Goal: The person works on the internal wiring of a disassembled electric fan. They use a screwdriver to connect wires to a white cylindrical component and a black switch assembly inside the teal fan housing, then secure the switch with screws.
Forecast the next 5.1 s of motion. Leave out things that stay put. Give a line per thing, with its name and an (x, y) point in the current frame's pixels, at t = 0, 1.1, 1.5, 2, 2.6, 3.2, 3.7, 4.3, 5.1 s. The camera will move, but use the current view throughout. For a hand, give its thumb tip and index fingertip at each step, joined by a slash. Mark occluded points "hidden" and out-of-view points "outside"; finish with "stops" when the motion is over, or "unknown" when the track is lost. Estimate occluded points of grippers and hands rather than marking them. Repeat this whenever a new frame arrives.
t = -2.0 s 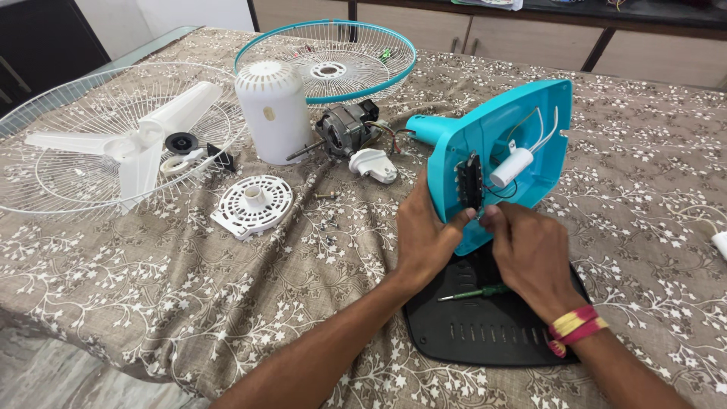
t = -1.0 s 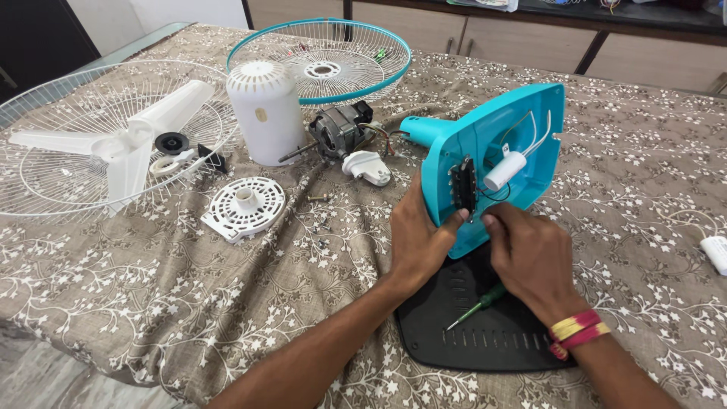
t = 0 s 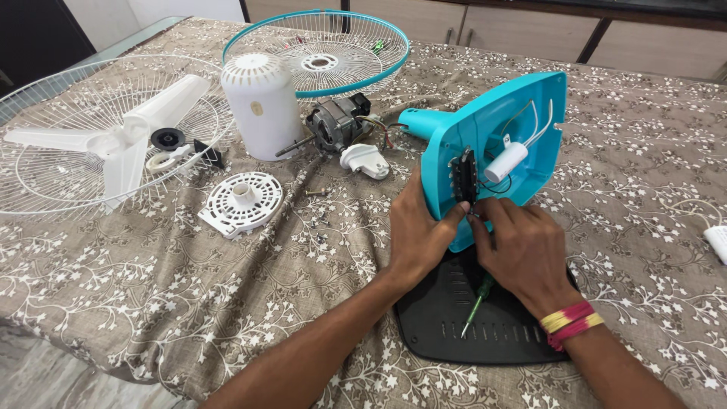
green-handled screwdriver: (480, 298) (480, 298) (480, 298) (480, 298) (479, 292) (506, 233) stops
right hand: (474, 216)/(484, 211) (473, 212)/(483, 224) (482, 214)/(489, 211) (478, 206)/(476, 217) (509, 279)/(475, 260) (509, 236)/(505, 215) (513, 235)/(510, 223) (510, 235)/(510, 225) (501, 235)/(515, 215)

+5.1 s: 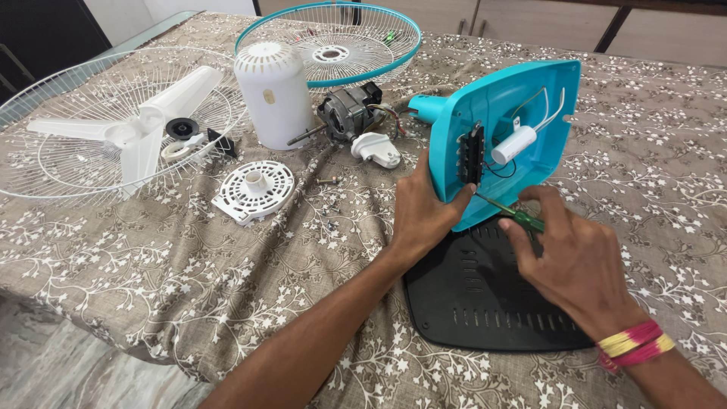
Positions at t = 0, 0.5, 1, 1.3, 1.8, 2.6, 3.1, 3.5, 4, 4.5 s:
teal fan base housing: (503, 141) (503, 141) (503, 141) (497, 137) (495, 141) (501, 140) (498, 136) (490, 139) (482, 141) (484, 141)
green-handled screwdriver: (520, 217) (509, 211) (506, 211) (496, 209) (496, 206) (489, 205) (488, 202) (504, 273) (519, 329) (520, 320)
left hand: (473, 187)/(447, 154) (472, 188)/(448, 150) (468, 177)/(450, 166) (467, 177)/(450, 161) (456, 201)/(441, 143) (447, 196)/(443, 156) (444, 193)/(439, 156) (425, 191)/(426, 141) (425, 187)/(422, 151) (426, 185)/(418, 138)
right hand: (515, 223)/(530, 203) (513, 216)/(529, 210) (508, 217)/(524, 212) (507, 213)/(519, 219) (519, 220)/(521, 210) (491, 198)/(500, 218) (490, 200)/(495, 223) (477, 281)/(485, 267) (477, 332)/(476, 308) (476, 315)/(480, 295)

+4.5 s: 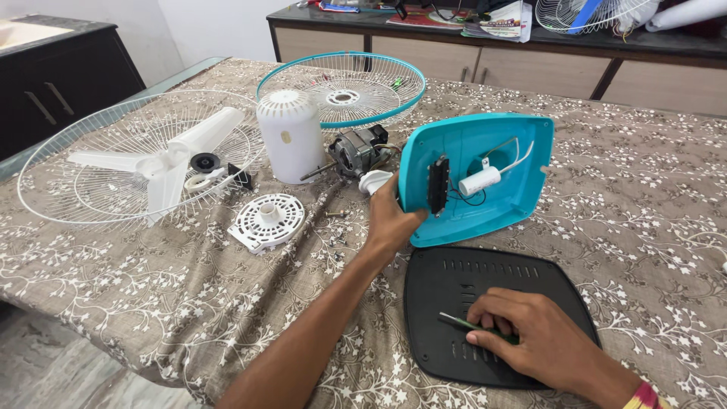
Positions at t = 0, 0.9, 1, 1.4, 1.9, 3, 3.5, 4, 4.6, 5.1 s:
green-handled screwdriver: (486, 331) (474, 349) stops
left hand: (423, 216)/(416, 173) (435, 183)/(421, 168) (442, 188)/(421, 166) (445, 206)/(416, 158) (442, 210)/(411, 143) (427, 213)/(403, 149) (430, 213)/(408, 158) (431, 212)/(411, 160) (431, 205)/(406, 162) (433, 204)/(416, 159)
right hand: (468, 339)/(472, 320) (496, 263)/(508, 247) (523, 212)/(558, 186) (511, 191)/(539, 152) (503, 202)/(536, 154) stops

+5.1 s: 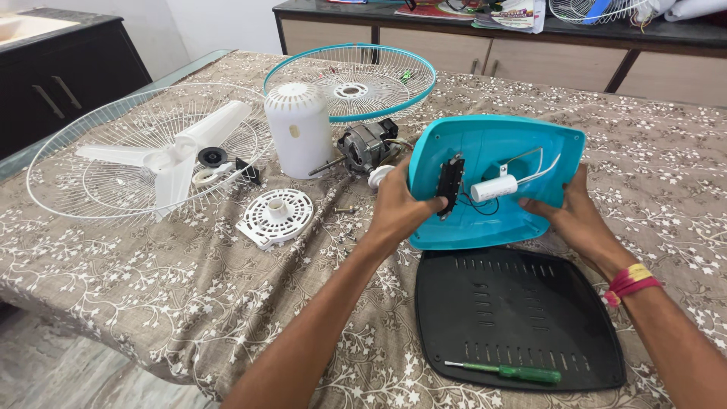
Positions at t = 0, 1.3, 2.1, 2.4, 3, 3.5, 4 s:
green-handled screwdriver: (507, 370) (507, 370) (507, 370) (507, 370) (508, 384) (632, 295) (616, 283)
left hand: (447, 203)/(429, 156) (445, 187)/(430, 177) (438, 171)/(433, 165) (409, 161)/(417, 164) (391, 152)/(424, 160) (391, 153)/(424, 163) (393, 152)/(422, 157)
right hand: (520, 201)/(557, 155) (518, 203)/(552, 155) (523, 208)/(556, 168) (585, 257)/(573, 241) (524, 402)/(517, 381) (619, 313)/(614, 279) (630, 398)/(626, 377)

